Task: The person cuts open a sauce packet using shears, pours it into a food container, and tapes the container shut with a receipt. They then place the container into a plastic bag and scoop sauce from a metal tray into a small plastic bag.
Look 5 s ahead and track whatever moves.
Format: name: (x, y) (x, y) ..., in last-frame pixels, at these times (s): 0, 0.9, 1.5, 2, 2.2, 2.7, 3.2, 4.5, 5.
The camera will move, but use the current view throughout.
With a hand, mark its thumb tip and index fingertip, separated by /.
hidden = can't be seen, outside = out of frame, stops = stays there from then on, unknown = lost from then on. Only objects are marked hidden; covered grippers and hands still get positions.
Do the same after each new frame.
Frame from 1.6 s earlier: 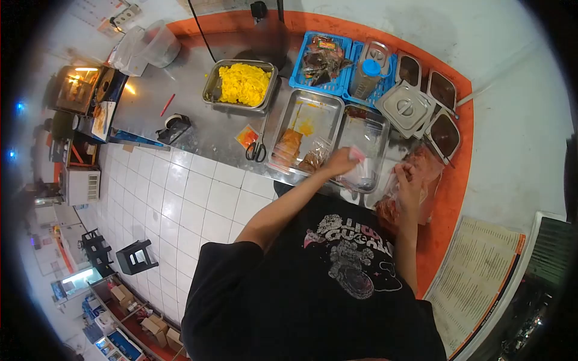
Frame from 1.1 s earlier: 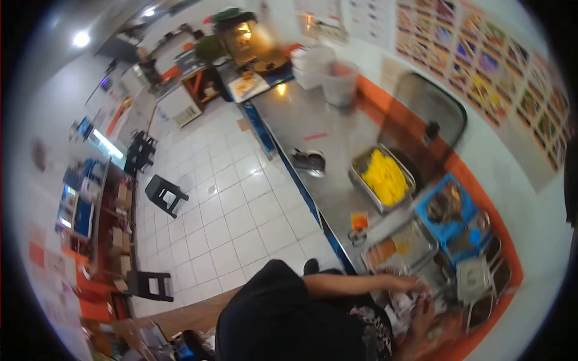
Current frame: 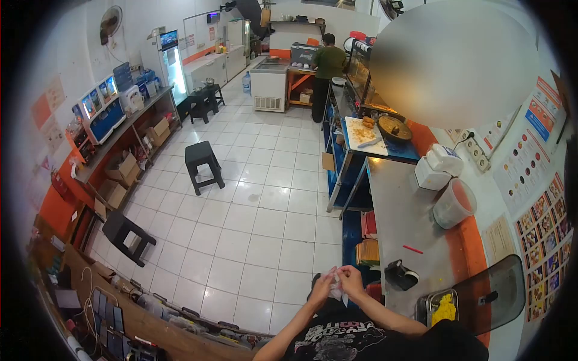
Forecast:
small clear zip bag: (336, 282) (305, 164) (297, 125) (301, 111) (303, 105) (318, 115) (316, 157) (391, 323) outside
left hand: (332, 272)/(337, 268) (304, 165)/(300, 161) (296, 122)/(296, 124) (301, 110)/(302, 111) (303, 105)/(305, 104) (317, 111)/(317, 112) (315, 153)/(319, 156) (391, 322)/(396, 321) outside
right hand: (338, 269)/(338, 270) (315, 163)/(314, 161) (301, 125)/(301, 127) (308, 121)/(308, 123) (311, 114)/(311, 115) (317, 118)/(317, 120) (315, 159)/(313, 161) (390, 322)/(383, 326) outside

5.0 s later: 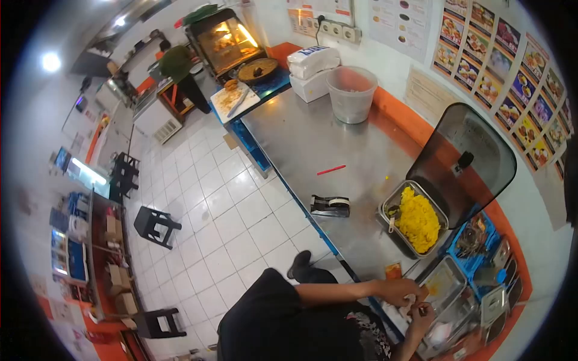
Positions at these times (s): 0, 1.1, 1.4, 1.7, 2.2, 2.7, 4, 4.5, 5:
small clear zip bag: (416, 304) (390, 272) (390, 270) (398, 286) (431, 305) (464, 331) (488, 321) (484, 321) (484, 325)
dark-handled sauce ladle: hidden hidden hidden hidden (494, 350) (494, 341) (503, 332) (500, 339) (499, 336)
left hand: (405, 308)/(415, 303) (390, 284)/(398, 266) (387, 283)/(396, 263) (395, 297)/(406, 278) (433, 315)/(440, 294) (464, 336)/(469, 321) (488, 325)/(491, 312) (485, 326)/(487, 312) (483, 331)/(487, 318)
right hand: (415, 304)/(417, 307) (406, 278)/(400, 269) (408, 274)/(399, 266) (410, 286)/(405, 280) (465, 357)/(465, 356) (489, 343)/(492, 340) (496, 335)/(499, 331) (496, 340)/(493, 339) (491, 341)/(493, 336)

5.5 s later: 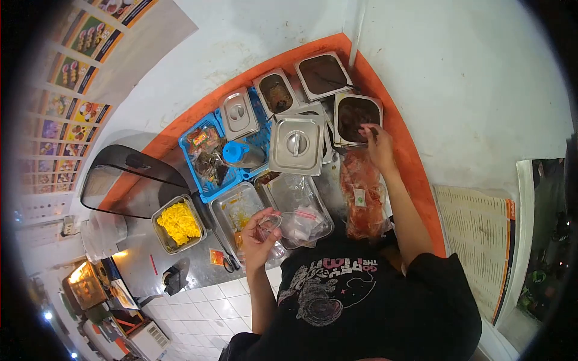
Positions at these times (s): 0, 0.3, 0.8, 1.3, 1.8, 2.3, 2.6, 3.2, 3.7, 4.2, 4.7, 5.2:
small clear zip bag: (270, 225) (267, 225) (270, 226) (273, 224) (273, 226) (274, 223) (278, 224) (282, 220) (278, 224) (279, 225) (280, 212) (329, 121)
dark-handled sauce ladle: (364, 130) (371, 134) (367, 130) (369, 137) (366, 128) (372, 135) (369, 123) (373, 128) (380, 136) (381, 132) (376, 141) (392, 128)
left hand: (280, 231)/(270, 208) (277, 230)/(266, 209) (281, 231)/(270, 209) (284, 231)/(273, 208) (284, 231)/(273, 209) (285, 230)/(274, 207) (290, 228)/(279, 206) (295, 227)/(284, 204) (292, 229)/(281, 207) (294, 230)/(282, 208) (295, 219)/(282, 194) (339, 129)/(334, 107)
right hand: (370, 129)/(367, 127) (375, 134)/(374, 131) (373, 127)/(371, 124) (371, 135)/(367, 135) (372, 127)/(370, 125) (375, 136)/(373, 133) (368, 121)/(367, 121) (374, 125)/(370, 127) (382, 133)/(378, 134) (385, 131)/(383, 129) (390, 143)/(389, 143) (409, 143)/(409, 141)

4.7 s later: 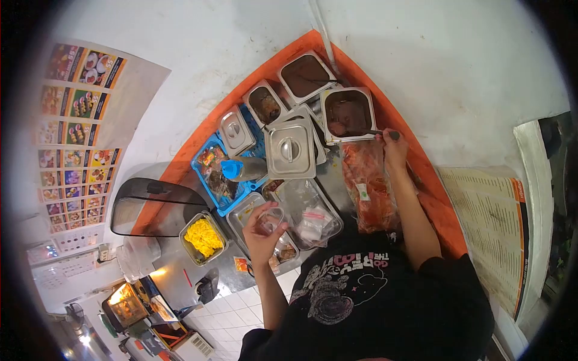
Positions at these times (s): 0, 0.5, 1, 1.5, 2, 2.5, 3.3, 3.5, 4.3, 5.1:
small clear zip bag: (271, 219) (299, 127) (340, 104) (338, 105) (337, 103) (338, 102) (332, 102) (318, 104) (300, 193) (240, 249)
dark-handled sauce ladle: (366, 132) (378, 115) (384, 101) (382, 102) (384, 105) (377, 113) (381, 107) (371, 122) hidden (361, 144)
left hand: (287, 224)/(270, 202) (311, 131)/(301, 111) (343, 113)/(338, 88) (350, 112)/(338, 79) (350, 114)/(335, 78) (349, 112)/(335, 78) (335, 109)/(320, 78) (322, 116)/(307, 78) (283, 194)/(271, 176) (238, 248)/(230, 242)
right hand: (385, 130)/(384, 130) (402, 127)/(403, 124) (416, 119)/(416, 117) (417, 119)/(416, 116) (417, 120)/(417, 115) (405, 130)/(406, 128) (408, 123)/(405, 120) (381, 126)/(384, 120) (316, 183)/(315, 178) (244, 246)/(245, 241)

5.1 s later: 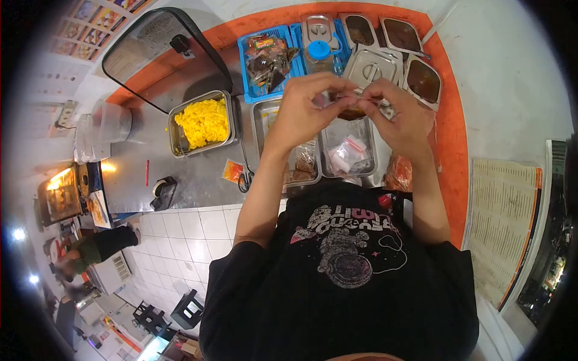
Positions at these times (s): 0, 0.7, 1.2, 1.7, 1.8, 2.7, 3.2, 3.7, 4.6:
small clear zip bag: (353, 106) (321, 131) hidden hidden hidden hidden hidden hidden hidden
small clear zip bag: hidden (301, 146) (308, 154) (333, 163) (332, 157) (375, 144) (355, 133) (362, 121) (373, 107)
left hand: (351, 104)/(353, 89) (296, 143)/(296, 125) (313, 157)/(311, 148) (328, 164)/(331, 158) (333, 164)/(336, 161) (383, 152)/(386, 130) (366, 137)/(363, 120) (372, 128)/(369, 108) (379, 118)/(380, 90)
right hand: (366, 104)/(370, 99) (316, 144)/(318, 134) (341, 148)/(341, 148) (335, 165)/(336, 163) (333, 167)/(338, 164) (402, 134)/(408, 128) (416, 99)/(412, 92) (442, 94)/(439, 94) (440, 111)/(440, 111)

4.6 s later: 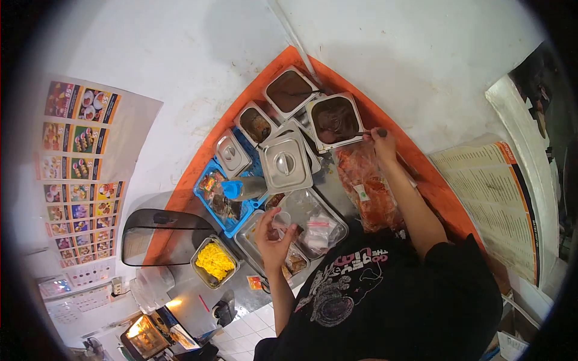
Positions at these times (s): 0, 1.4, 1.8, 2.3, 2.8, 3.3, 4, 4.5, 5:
small clear zip bag: (280, 225) (317, 112) (319, 110) (324, 107) (321, 110) (294, 134) (300, 226) (291, 264) (282, 262)
left hand: (293, 225)/(276, 207) (331, 117)/(321, 98) (333, 115)/(322, 95) (334, 114)/(321, 89) (333, 117)/(318, 91) (303, 140)/(282, 103) (282, 229)/(274, 216) (285, 263)/(279, 255) (270, 278)/(266, 273)
right hand: (370, 130)/(370, 130) (392, 110)/(390, 109) (396, 110)/(394, 107) (391, 118)/(392, 116) (391, 119)/(389, 117) (353, 131)/(355, 121) (307, 214)/(308, 211) (296, 263)/(298, 256) (296, 246)/(302, 242)

